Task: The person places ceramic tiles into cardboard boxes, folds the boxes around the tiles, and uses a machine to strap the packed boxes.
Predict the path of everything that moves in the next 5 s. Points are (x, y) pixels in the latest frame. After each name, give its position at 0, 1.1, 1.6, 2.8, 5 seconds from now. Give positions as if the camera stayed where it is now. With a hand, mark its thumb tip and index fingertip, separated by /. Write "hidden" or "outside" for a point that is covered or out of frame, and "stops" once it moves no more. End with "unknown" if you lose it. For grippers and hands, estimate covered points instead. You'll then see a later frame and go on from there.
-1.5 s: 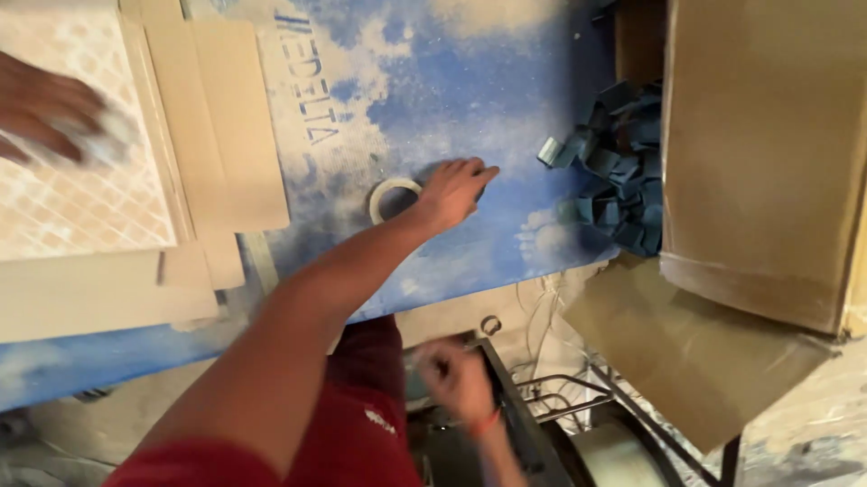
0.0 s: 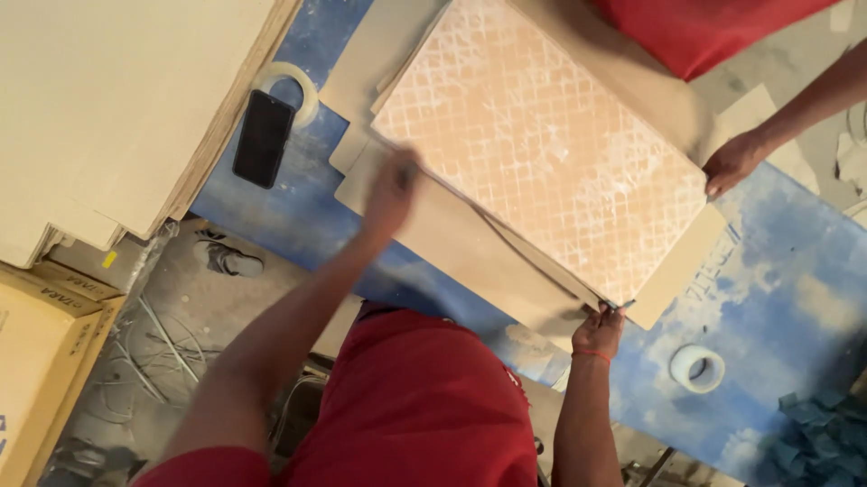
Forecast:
stack of ceramic tiles: (539, 149) (539, 149) (539, 149) (539, 149) outside
yellow cardboard tile box: (488, 257) (488, 257) (442, 230) (560, 209) (488, 447)
dark green corner protector: (404, 176) (381, 136) (322, 126) hidden hidden
dark green corner protector: (612, 307) (618, 318) (603, 268) hidden hidden
left hand: (413, 174)/(412, 156) (375, 125)/(358, 118) (319, 124)/(297, 100) (546, 86)/(499, 45) (599, 303)/(582, 292)
right hand: (627, 311)/(620, 303) (627, 323)/(619, 320) (610, 270)/(615, 276) (637, 323)/(647, 289) outside

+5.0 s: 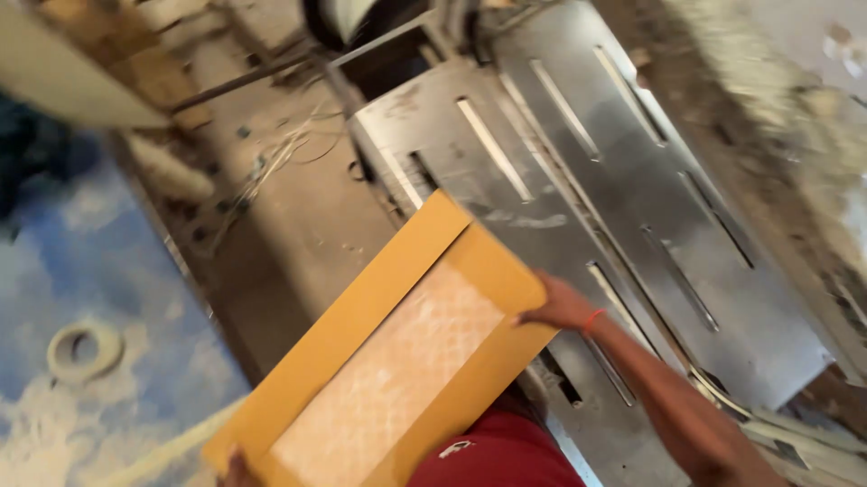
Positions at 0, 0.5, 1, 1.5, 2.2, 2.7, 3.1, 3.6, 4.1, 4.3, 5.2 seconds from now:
stack of ceramic tiles: (389, 379) (511, 268) (512, 265) (502, 264) (510, 276) (555, 232) (568, 238) (591, 181) (591, 181) hidden hidden
yellow cardboard tile box: (447, 399) (538, 323) (533, 313) (528, 314) (539, 315) (570, 275) (541, 323) outside outside outside hidden
left hand: (254, 428)/(262, 429) (354, 311)/(317, 285) (408, 271)/(396, 223) (411, 266)/(395, 219) (359, 311)/(341, 300) (422, 253)/(388, 250) (447, 256)/(391, 250) (339, 351)/(338, 339) (297, 456)/(308, 441) (268, 458)/(279, 441) (28, 349)/outside
right hand: (515, 323)/(526, 270) (604, 249)/(661, 243) (524, 301)/(577, 304) (522, 294)/(575, 298) (533, 317)/(580, 315) (587, 269)/(626, 268) (569, 291)/(615, 287) unknown

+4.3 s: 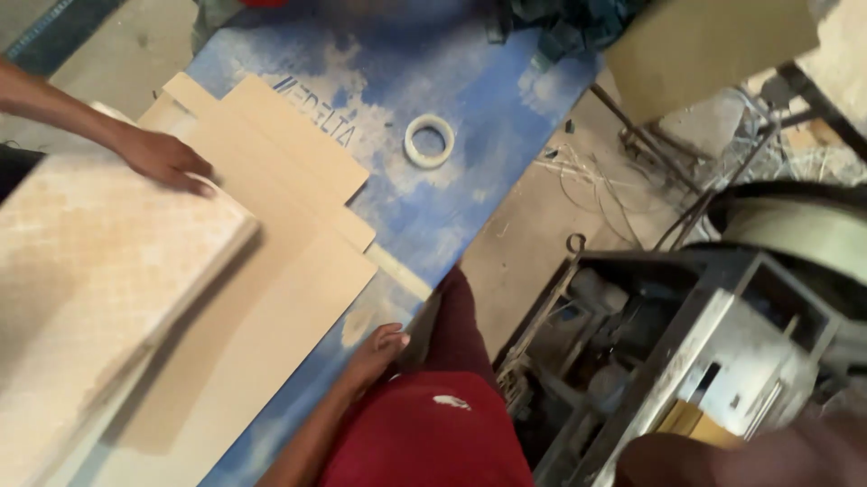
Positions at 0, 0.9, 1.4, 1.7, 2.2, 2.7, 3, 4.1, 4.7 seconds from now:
dark green corner protector: hidden (403, 51) (439, 290) (316, 360) (100, 486) (99, 393) (97, 389) outside (230, 485)
dark green corner protector: hidden (458, 158) (498, 306) (485, 345) (374, 221) (392, 222) (392, 223) (364, 230) (376, 228)
left hand: (404, 339)/(399, 327) (415, 70)/(386, 40) (443, 270)/(446, 262) (439, 388)/(436, 379) (105, 483)/(95, 479) (75, 402)/(77, 389) (74, 400)/(75, 384) outside outside
right hand: (720, 349)/(715, 342) (450, 153)/(453, 146) (502, 316)/(495, 306) (492, 343)/(480, 331) (379, 220)/(376, 218) (397, 218)/(389, 212) (401, 218)/(392, 212) (372, 226)/(363, 220) (382, 226)/(380, 215)

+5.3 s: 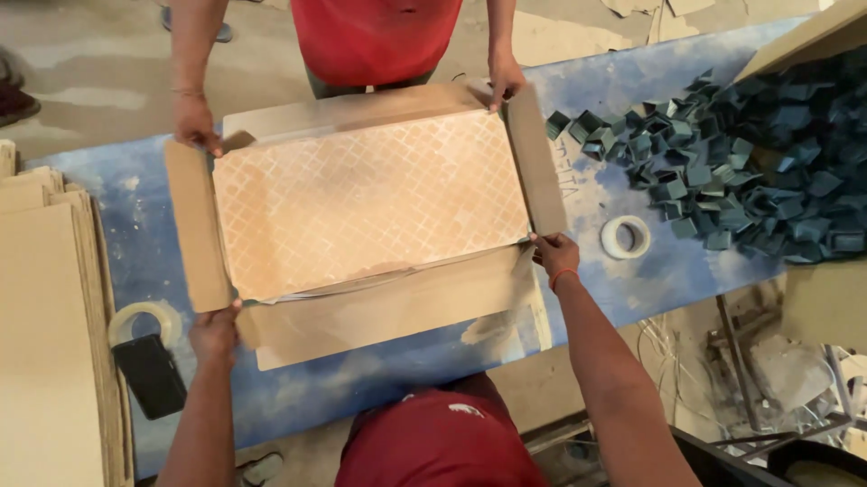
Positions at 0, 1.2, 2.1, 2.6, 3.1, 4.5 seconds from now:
stack of ceramic tiles: (373, 206) (373, 206) (445, 183) (480, 305) (527, 478) outside
yellow cardboard tile box: (390, 304) (466, 208) (468, 238) (475, 357) outside outside
left hand: (239, 301)/(233, 303) (375, 205)/(347, 163) (530, 63)/(514, 81) (555, 229)/(543, 232) (581, 340)/(571, 329) (617, 380)/(624, 355)
right hand: (532, 235)/(539, 241) (572, 231)/(581, 215) (572, 227)/(585, 215) (534, 421)/(555, 429) outside outside

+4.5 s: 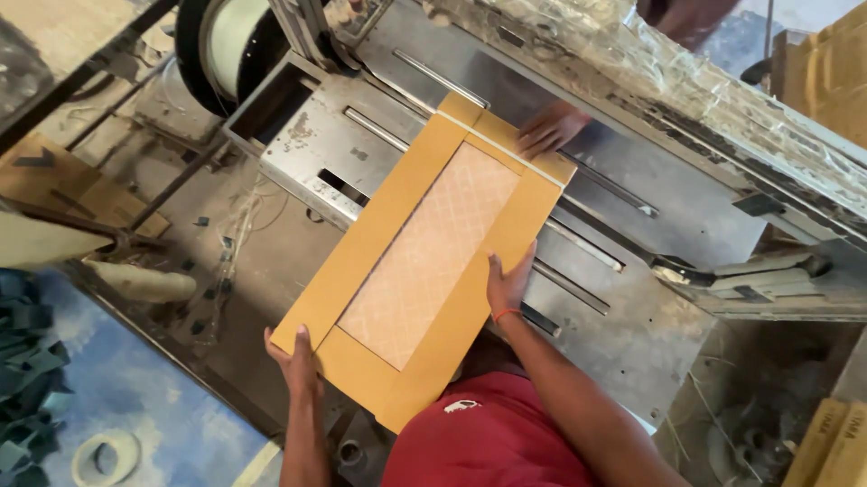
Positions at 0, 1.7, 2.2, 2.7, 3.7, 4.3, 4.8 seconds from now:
stack of ceramic tiles: (429, 254) (495, 211) (556, 163) hidden hidden hidden hidden
yellow cardboard tile box: (467, 295) (541, 254) (481, 217) hidden hidden hidden hidden
dark green corner protector: hidden hidden hidden hidden (201, 447) (329, 438) (218, 486)
left hand: (301, 331)/(272, 330) (414, 268)/(411, 263) (393, 382)/(384, 377) (308, 462)/(307, 452) outside outside outside
right hand: (491, 255)/(535, 242) (522, 281)/(555, 267) outside (414, 334)/(403, 316) (203, 442)/(184, 451) (315, 441)/(315, 450) (211, 486)/(211, 486)

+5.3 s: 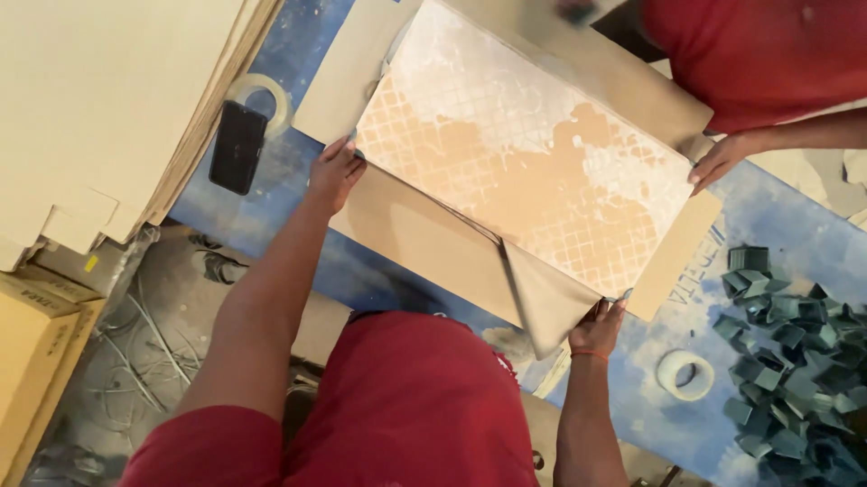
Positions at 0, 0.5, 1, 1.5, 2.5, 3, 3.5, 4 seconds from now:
yellow cardboard tile box: (447, 250) (447, 250) (447, 250) (426, 271) (508, 253) (528, 241) (532, 248) (559, 257)
dark green corner protector: (355, 146) (350, 148) (299, 154) (305, 189) hidden hidden hidden hidden
dark green corner protector: (616, 299) (622, 278) (586, 269) (594, 273) hidden hidden hidden hidden
left hand: (350, 146)/(351, 138) (344, 145)/(347, 138) (296, 161)/(294, 148) (302, 188)/(261, 198) (429, 147)/(378, 127) (448, 194)/(410, 128) (401, 245)/(400, 209) (427, 247)/(400, 172)
right hand: (625, 304)/(618, 294) (635, 287)/(600, 268) (600, 271)/(577, 260) (596, 273)/(608, 290) (616, 297)/(629, 297) (626, 305)/(623, 283) (626, 261)/(627, 254) (643, 273)/(674, 262)

